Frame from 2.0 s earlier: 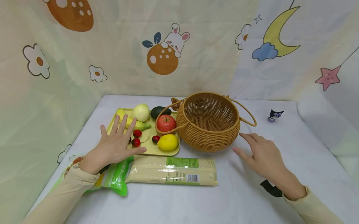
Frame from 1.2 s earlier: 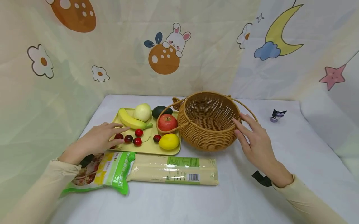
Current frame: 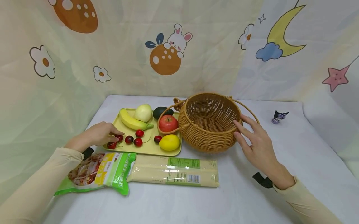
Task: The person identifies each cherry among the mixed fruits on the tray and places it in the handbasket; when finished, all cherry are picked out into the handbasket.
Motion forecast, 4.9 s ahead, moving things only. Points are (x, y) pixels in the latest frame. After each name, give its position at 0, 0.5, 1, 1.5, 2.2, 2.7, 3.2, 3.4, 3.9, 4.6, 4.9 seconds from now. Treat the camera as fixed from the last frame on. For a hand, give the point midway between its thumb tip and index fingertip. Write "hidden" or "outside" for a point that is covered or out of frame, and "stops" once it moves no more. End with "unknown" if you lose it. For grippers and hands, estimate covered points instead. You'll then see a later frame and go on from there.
dark red cherry: (119, 138) (120, 138) (120, 135) (125, 124) (169, 113) (196, 110) (214, 110) (216, 113) (219, 116) (219, 117) (222, 131)
left hand: (122, 139) (122, 139) (122, 135) (127, 125) (170, 114) (200, 111) (217, 111) (220, 113) (222, 117) stops

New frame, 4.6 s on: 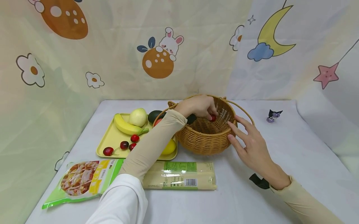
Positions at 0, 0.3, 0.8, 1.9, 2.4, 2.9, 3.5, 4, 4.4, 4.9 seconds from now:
dark red cherry: (213, 118) (216, 132) hidden hidden hidden hidden hidden hidden hidden hidden
left hand: (217, 118) (217, 118) (222, 112) (167, 111) (124, 135) (108, 149) (110, 153) (110, 153) (110, 153) (105, 149)

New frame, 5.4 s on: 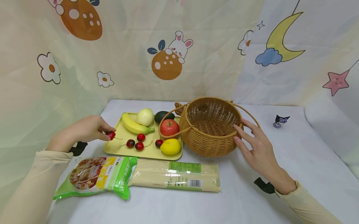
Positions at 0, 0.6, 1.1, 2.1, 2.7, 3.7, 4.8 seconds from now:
red cherry with stem: (111, 135) (129, 127) (154, 118) (205, 114) (218, 119) (212, 131) (212, 131)
left hand: (113, 137) (131, 130) (156, 120) (208, 116) (221, 122) (222, 125) (225, 121)

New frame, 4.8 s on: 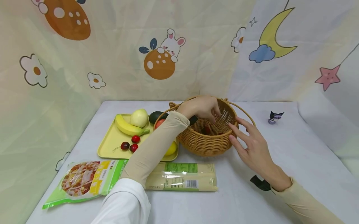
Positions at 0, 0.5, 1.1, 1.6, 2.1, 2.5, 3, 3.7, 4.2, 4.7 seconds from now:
very dark cherry with stem: (125, 146) (125, 146) (125, 146) (125, 146) (125, 146) (125, 146) (123, 149) (123, 148) (120, 147) (114, 138)
left hand: (220, 120) (218, 108) (182, 114) (138, 135) (122, 147) (124, 148) (126, 150) (126, 150) (123, 150) (117, 140)

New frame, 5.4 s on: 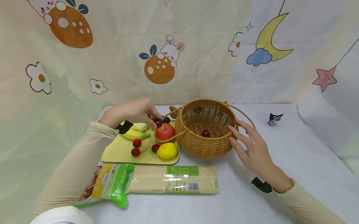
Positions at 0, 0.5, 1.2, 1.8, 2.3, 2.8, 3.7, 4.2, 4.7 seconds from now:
very dark cherry with stem: (159, 123) (185, 114) (212, 117) (215, 125) hidden hidden (221, 136) stops
left hand: (160, 125) (187, 115) (216, 120) (218, 126) (219, 126) (219, 126) (219, 116) (194, 107) (147, 125)

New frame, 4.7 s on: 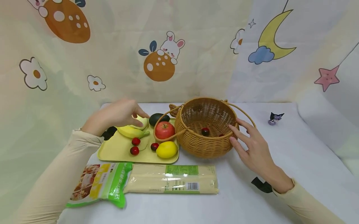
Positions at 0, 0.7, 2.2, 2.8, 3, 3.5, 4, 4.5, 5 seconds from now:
bright red cherry with stem: (135, 151) (135, 151) (136, 153) (135, 153) (134, 150) (143, 128) (182, 111) (207, 114) (211, 122)
left hand: (146, 124) (135, 154) (139, 156) (138, 156) (136, 153) (145, 131) (185, 113) (211, 116) (214, 124)

